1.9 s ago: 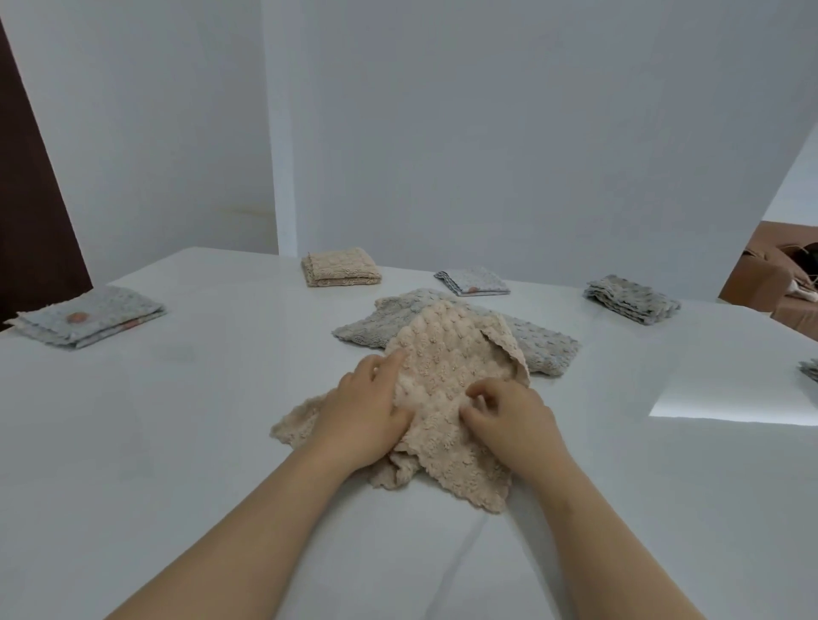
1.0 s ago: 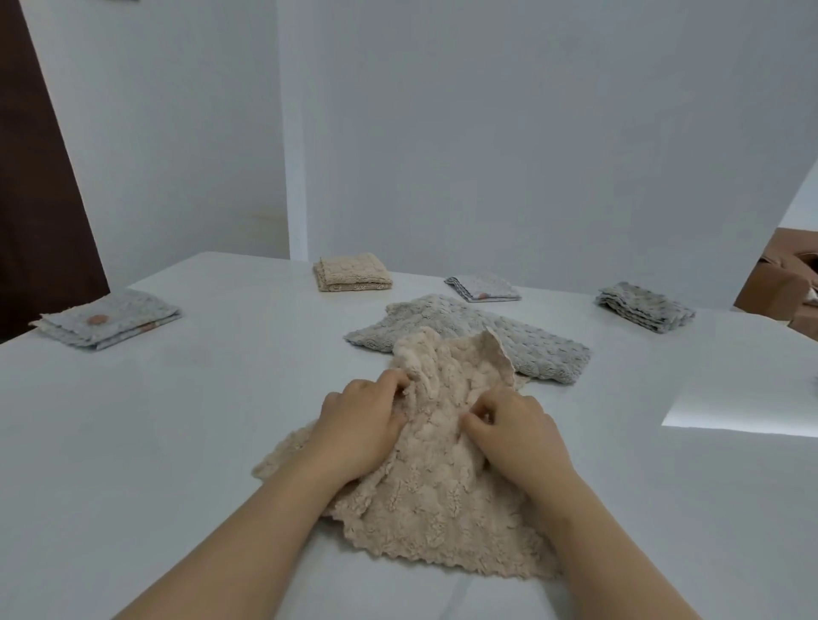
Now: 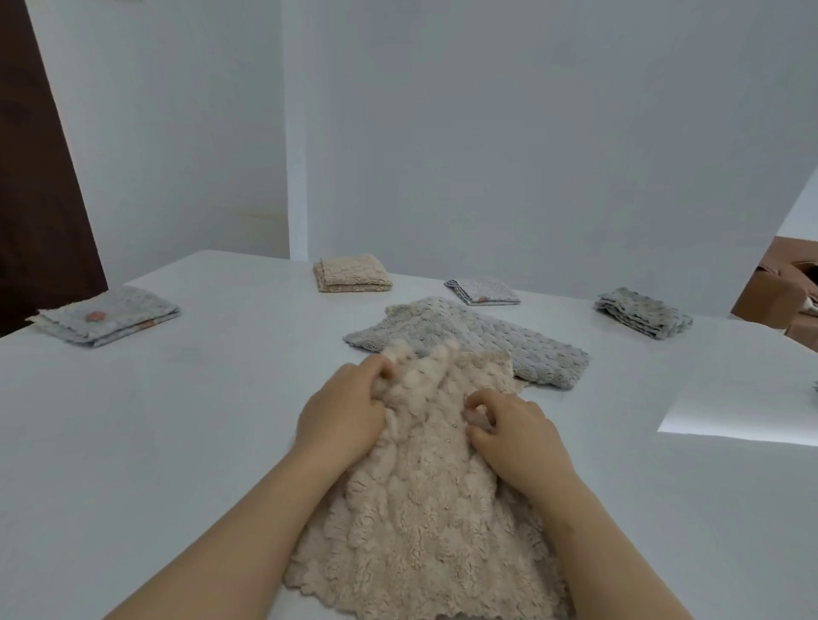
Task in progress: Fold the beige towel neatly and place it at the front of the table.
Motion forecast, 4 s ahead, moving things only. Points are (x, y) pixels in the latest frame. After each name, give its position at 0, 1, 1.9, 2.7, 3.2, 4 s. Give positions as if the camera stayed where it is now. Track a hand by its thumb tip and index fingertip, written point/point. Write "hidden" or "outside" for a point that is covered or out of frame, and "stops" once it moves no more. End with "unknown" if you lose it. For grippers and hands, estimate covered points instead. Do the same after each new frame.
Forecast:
beige textured towel: (428, 479) (418, 479) (423, 456) (423, 446) (418, 443) (408, 471)
left hand: (373, 394)/(399, 368) (368, 390)/(379, 374) (407, 413)/(400, 375) (396, 399)/(395, 372) (384, 400)/(386, 390) outside/(345, 502)
right hand: (472, 414)/(460, 401) (477, 412)/(462, 401) (486, 406)/(492, 389) (464, 397)/(472, 359) (464, 407)/(465, 379) (471, 583)/(453, 525)

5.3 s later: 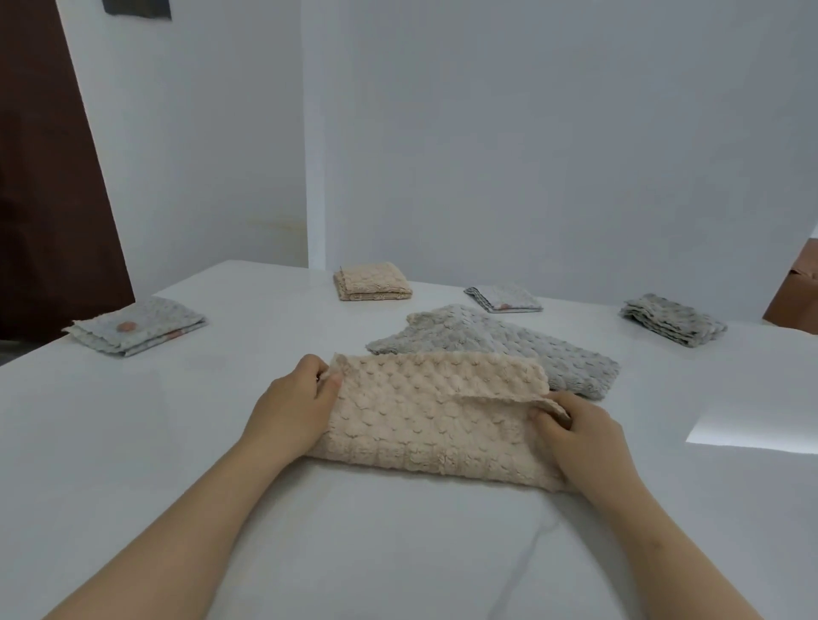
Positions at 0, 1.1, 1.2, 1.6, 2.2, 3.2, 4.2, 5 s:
beige textured towel: (437, 419) (435, 451) (435, 456) (435, 477) (433, 470) (431, 475) (437, 462) (432, 464)
left hand: (336, 365)/(327, 378) (339, 401)/(336, 370) (335, 402)/(330, 394) (331, 387)/(318, 407) (334, 398)/(330, 389) (335, 406)/(336, 396) (323, 371)/(324, 377) (320, 390)/(323, 390)
right hand: (535, 408)/(525, 414) (532, 420)/(533, 424) (532, 424)/(531, 425) (538, 424)/(540, 433) (528, 424)/(530, 415) (528, 439)/(531, 439) (545, 396)/(565, 419) (544, 409)/(547, 409)

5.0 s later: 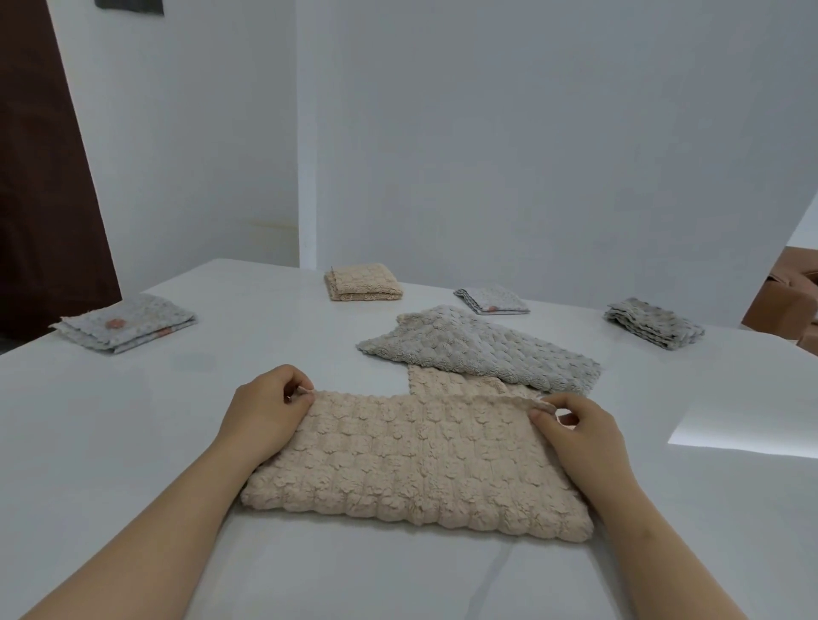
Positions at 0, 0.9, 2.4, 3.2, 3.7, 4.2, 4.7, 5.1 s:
beige textured towel: (419, 460) (431, 462) (438, 439) (359, 444) (367, 443) stops
left hand: (310, 388)/(313, 388) (414, 471)/(414, 408) (421, 393)/(426, 378) (341, 400)/(341, 350) (338, 385)/(343, 354) (362, 423)/(361, 388) (341, 418)/(283, 380) (344, 423)/(307, 374)
right hand: (527, 407)/(531, 407) (499, 433)/(527, 430) (537, 398)/(532, 391) (367, 393)/(358, 385) (386, 403)/(379, 383) (378, 436)/(384, 400) (413, 431)/(435, 414) (410, 427)/(429, 435)

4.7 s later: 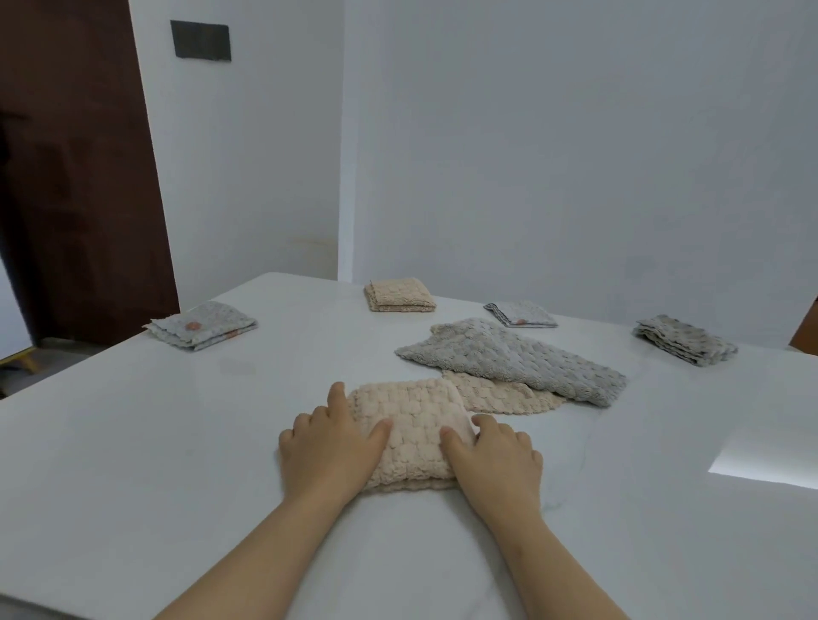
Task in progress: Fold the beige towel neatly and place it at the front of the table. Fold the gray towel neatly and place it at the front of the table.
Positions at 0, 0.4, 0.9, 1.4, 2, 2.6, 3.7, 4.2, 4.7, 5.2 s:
beige textured towel: (409, 432) (406, 438) (411, 463) (441, 507) outside outside outside outside stops
beige textured towel: (496, 394) (496, 394) (496, 394) (496, 394) (496, 394) (496, 394) (496, 394) (496, 394) (496, 394) (512, 397)
left hand: (387, 408)/(338, 375) (390, 413)/(358, 370) (391, 413)/(354, 379) (423, 442)/(396, 405) (775, 591)/(756, 556) outside outside (564, 472)/(574, 454) (498, 376)/(495, 369) (479, 374)/(481, 352)
right hand: (448, 423)/(467, 411) (446, 420)/(463, 428) (447, 430)/(457, 426) (512, 480)/(509, 464) outside outside outside (681, 471)/(654, 455) (557, 365)/(580, 359) (559, 396)/(554, 388)

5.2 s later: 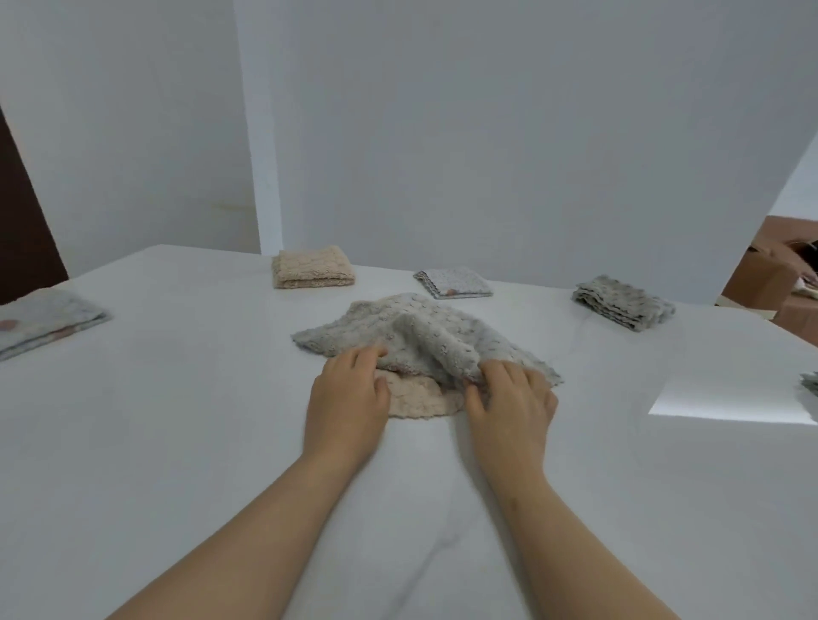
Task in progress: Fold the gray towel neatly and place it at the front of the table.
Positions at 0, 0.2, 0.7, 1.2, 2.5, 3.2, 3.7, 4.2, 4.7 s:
gray textured towel: (426, 343) (435, 366) (432, 375) (395, 412) (418, 498) (469, 467) (413, 493) (390, 490) (385, 517)
beige textured towel: (419, 395) (323, 407) (311, 408) (416, 336) (416, 336) (400, 342) (389, 368) stops
left hand: (378, 370)/(384, 341) (396, 415)/(402, 359) (383, 424)/(394, 412) (349, 509)/(374, 466) (435, 456)/(411, 438) (408, 373)/(414, 351) (365, 436)/(379, 423) (292, 358)/(309, 408) (305, 417)/(284, 422)
right hand: (473, 391)/(469, 381) (470, 439)/(461, 439) (478, 448)/(452, 398) (449, 484)/(425, 449) (413, 477)/(400, 399) (519, 427)/(496, 401) (441, 453)/(427, 422) (473, 443)/(451, 429) (491, 425)/(478, 400)

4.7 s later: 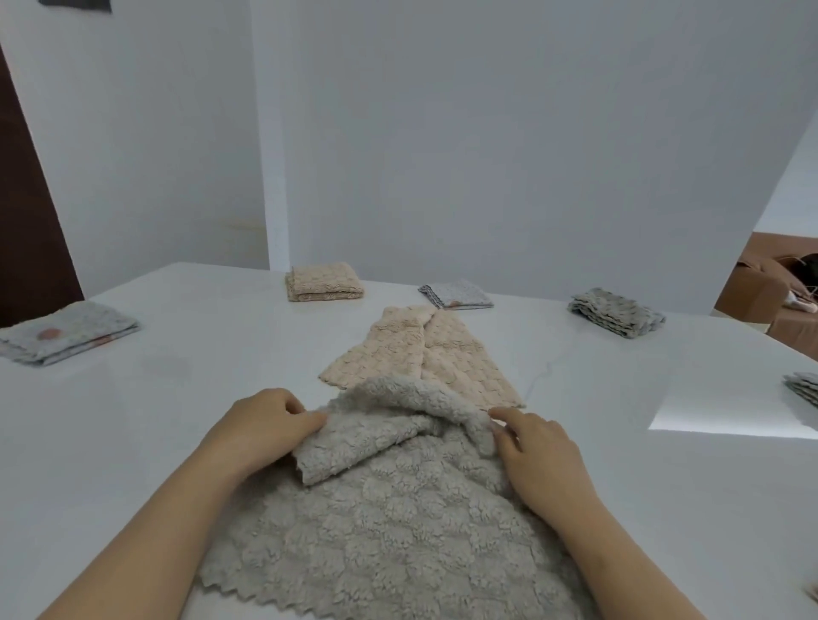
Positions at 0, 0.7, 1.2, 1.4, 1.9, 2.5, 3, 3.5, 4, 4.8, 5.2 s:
gray textured towel: (399, 505) (390, 497) (388, 492) (405, 475) (414, 467) (411, 479) (407, 460) (409, 438) (423, 436) (414, 465) (410, 435)
left hand: (329, 408)/(308, 415) (311, 390)/(303, 371) (307, 368)/(315, 373) (303, 372)/(323, 377) (385, 414)/(387, 368) (389, 497)/(395, 493) (412, 515)/(406, 494) (324, 437)/(334, 430) (332, 386)/(317, 403) (328, 446)/(334, 446) (311, 363)/(298, 394)
right hand: (495, 413)/(483, 394) (472, 430)/(482, 438) (471, 453)/(470, 451) (505, 403)/(492, 388) (471, 418)/(465, 383) (418, 527)/(429, 515) (400, 550)/(398, 541) (445, 475)/(446, 441) (527, 448)/(522, 442) (503, 470)/(512, 480) (526, 395)/(521, 409)

